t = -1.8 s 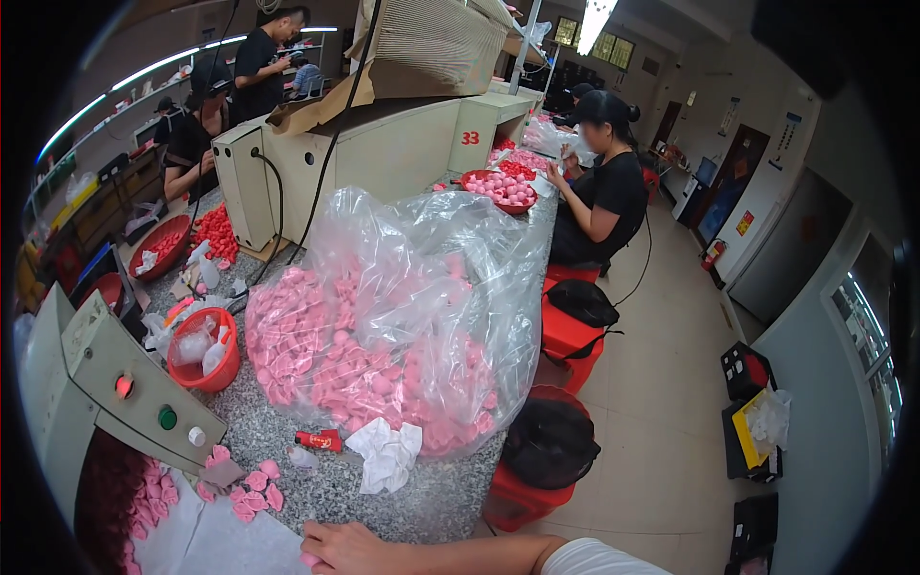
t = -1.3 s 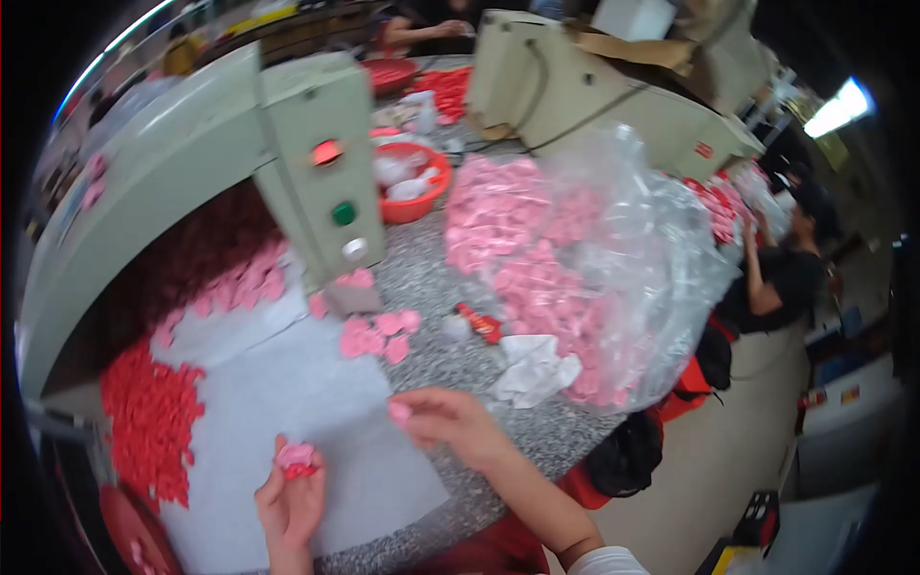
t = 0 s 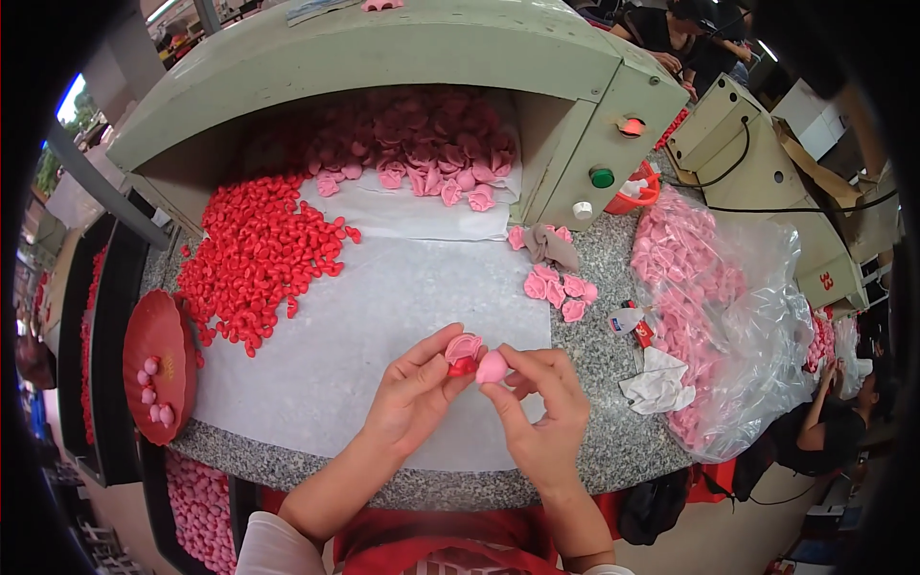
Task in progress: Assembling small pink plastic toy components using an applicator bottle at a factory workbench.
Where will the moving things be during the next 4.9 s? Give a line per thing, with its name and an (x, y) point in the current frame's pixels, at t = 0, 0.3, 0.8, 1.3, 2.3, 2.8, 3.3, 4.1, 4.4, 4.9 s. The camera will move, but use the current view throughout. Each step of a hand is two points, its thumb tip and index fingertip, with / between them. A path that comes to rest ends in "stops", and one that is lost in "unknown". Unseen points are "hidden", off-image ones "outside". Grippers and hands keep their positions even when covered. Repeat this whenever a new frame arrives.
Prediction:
pink toy body with red feet: (463, 354) (465, 361) (469, 365) (470, 374) (467, 376) (467, 377) (453, 372) hidden hidden hidden
pink dome-shaped toy shell half: (492, 368) (480, 362) (475, 363) (479, 372) (468, 374) (469, 375) (455, 373) hidden hidden hidden
left hand: (442, 358)/(458, 326) (454, 375)/(460, 331) (461, 381)/(465, 341) (462, 387)/(466, 351) (442, 379)/(453, 355) (443, 382)/(453, 362) (433, 373)/(442, 355) (412, 353)/(438, 345) (405, 346)/(434, 339) (400, 352)/(434, 352)
right hand: (492, 383)/(509, 350) (477, 382)/(496, 347) (482, 386)/(496, 349) (475, 396)/(484, 351) (477, 391)/(489, 380) (477, 394)/(489, 383) (450, 397)/(472, 373) (440, 376)/(457, 365) (451, 371)/(467, 366) (444, 383)/(463, 377)

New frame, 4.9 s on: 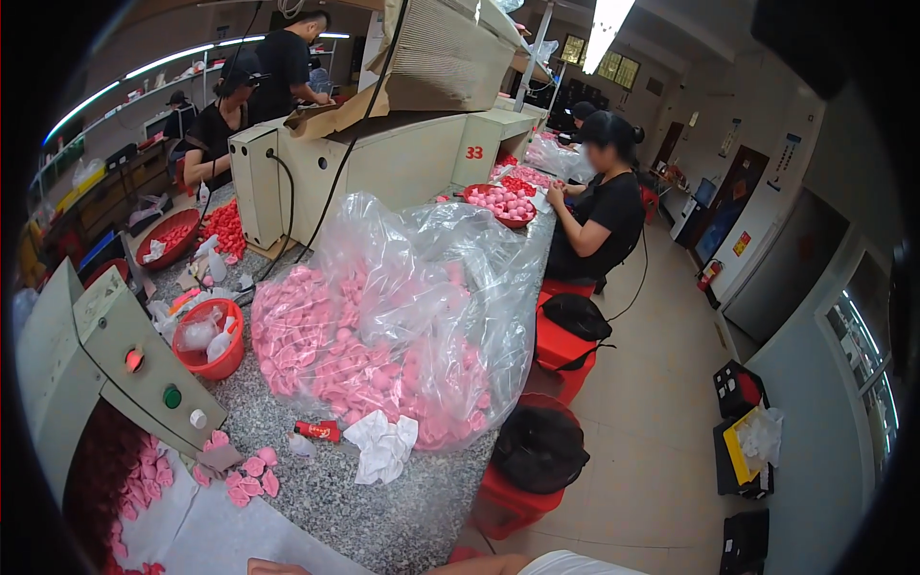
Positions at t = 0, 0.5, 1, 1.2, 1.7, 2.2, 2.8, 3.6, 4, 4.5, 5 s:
small grey-brown cloth: (218, 457) (218, 457) (218, 457) (218, 457) (218, 457) (218, 457) (218, 457) (222, 445) outside (238, 535) (226, 536)
left hand: outside outside outside/(250, 574) outside outside outside outside outside outside outside/(256, 569) outside
right hand: outside outside outside outside outside outside outside/(241, 555) (215, 445)/(213, 428) outside (273, 573)/(237, 556) outside

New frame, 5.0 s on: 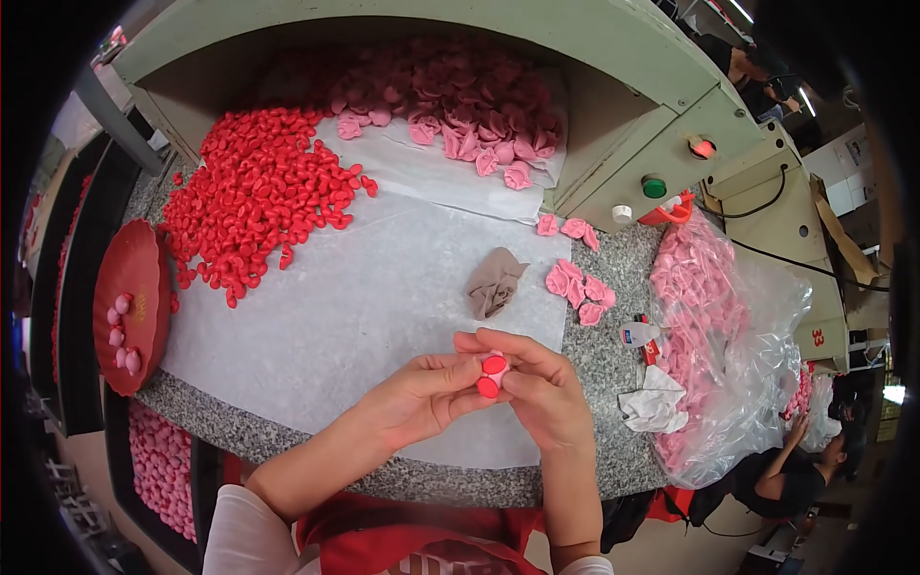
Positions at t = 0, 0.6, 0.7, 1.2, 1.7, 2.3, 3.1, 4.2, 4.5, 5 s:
pink toy body with red feet: (490, 374) (496, 378) (496, 379) (489, 389) (465, 438) (486, 370) (499, 389) (495, 376) (503, 385) (501, 392)
pink dome-shaped toy shell half: (492, 365) (489, 371) (488, 371) (484, 383) (468, 429) (479, 370) (491, 391) (492, 368) (503, 382) (501, 381)
small grey-brown cloth: (494, 282) (494, 282) (494, 282) (494, 282) (494, 282) (488, 285) (556, 355) (557, 351) (546, 322) (546, 322)
left hand: (468, 357)/(498, 360) (476, 366)/(498, 360) (475, 368)/(496, 359) (471, 379)/(500, 373) (438, 424)/(476, 423) (486, 402)/(488, 354) (493, 396)/(489, 378) (468, 372)/(509, 361) (468, 361)/(508, 369) (476, 373)/(507, 371)
right hand: (504, 376)/(483, 332) (500, 383)/(482, 346) (500, 385)/(481, 348) (495, 399)/(477, 356) (498, 444)/(488, 407) (481, 307)/(489, 282) (554, 361)/(557, 350) (553, 358)/(568, 330) (527, 385)/(527, 342) (506, 399)/(500, 349)

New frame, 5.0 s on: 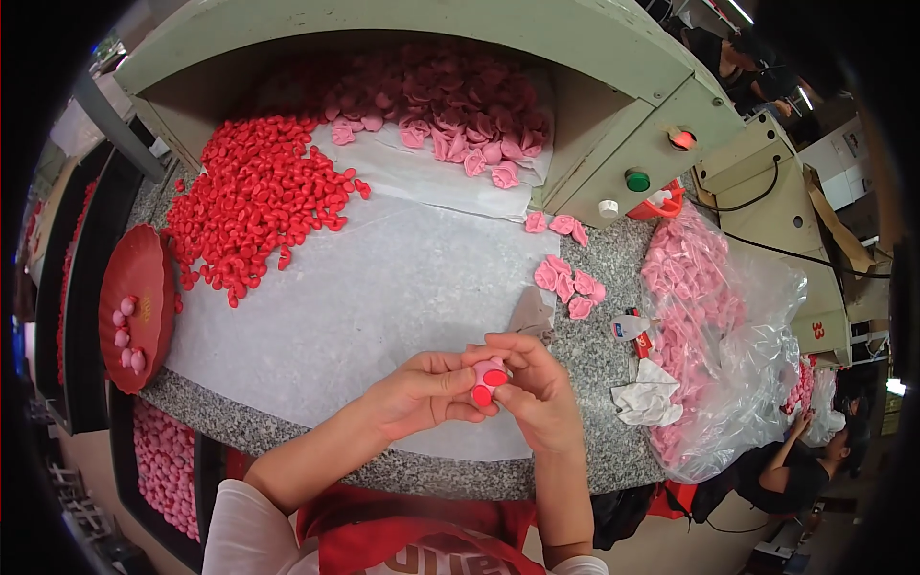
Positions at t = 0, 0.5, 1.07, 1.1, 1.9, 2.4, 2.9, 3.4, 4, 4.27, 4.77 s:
pink toy body with red feet: (489, 382) (481, 385) (477, 401) (478, 400) (480, 389) (494, 360) (483, 368) (486, 373) stops
pink dome-shaped toy shell half: (489, 372) (485, 375) (479, 392) (480, 392) (487, 381) (487, 356) (483, 360) (484, 366) (479, 363) (477, 366) (478, 371)
left hand: (464, 364)/(496, 363) (462, 368)/(495, 360) (465, 392)/(503, 377) (463, 394)/(502, 378) (465, 373)/(495, 374) (481, 376)/(475, 344) (469, 376)/(478, 345) (476, 384)/(481, 353) (474, 381)/(479, 347) (470, 381)/(476, 350) (473, 381)/(472, 363)
right hand: (494, 389)/(488, 341) (485, 400)/(483, 339) (483, 417)/(489, 348) (484, 416)/(490, 349) (479, 409)/(479, 366) (500, 376)/(496, 342) (476, 390)/(487, 348) (482, 387)/(490, 349) (480, 380)/(477, 331) stops

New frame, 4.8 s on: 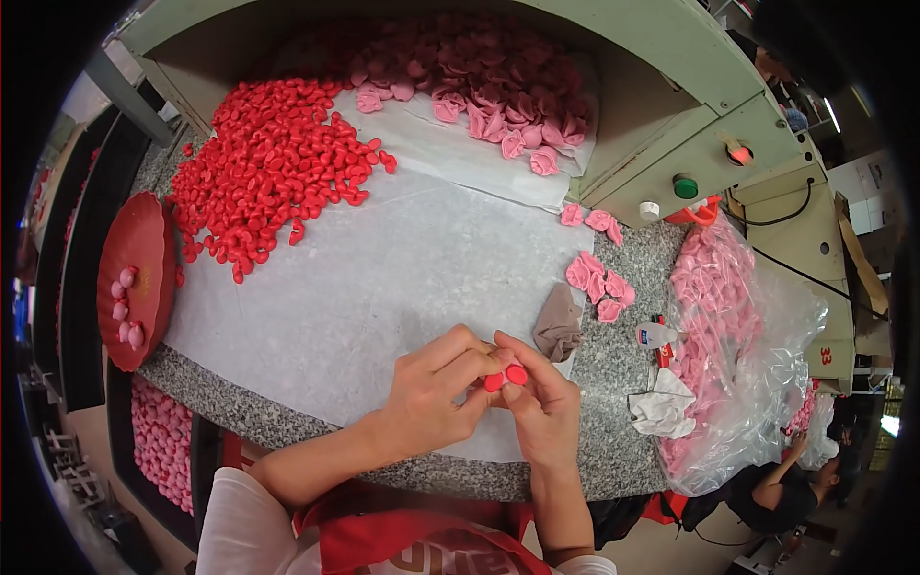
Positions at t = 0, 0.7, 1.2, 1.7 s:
pink toy body with red feet: (505, 378) (532, 353) (528, 356) (542, 377)
pink dome-shaped toy shell half: (502, 372) (522, 355) (519, 356) (534, 376)
left hand: (495, 382)/(497, 364) (465, 448)/(456, 408) outside (502, 484)/(504, 486)
right hand: (500, 386)/(500, 335) (535, 360)/(515, 326) (541, 361)/(518, 325) (551, 384)/(530, 347)

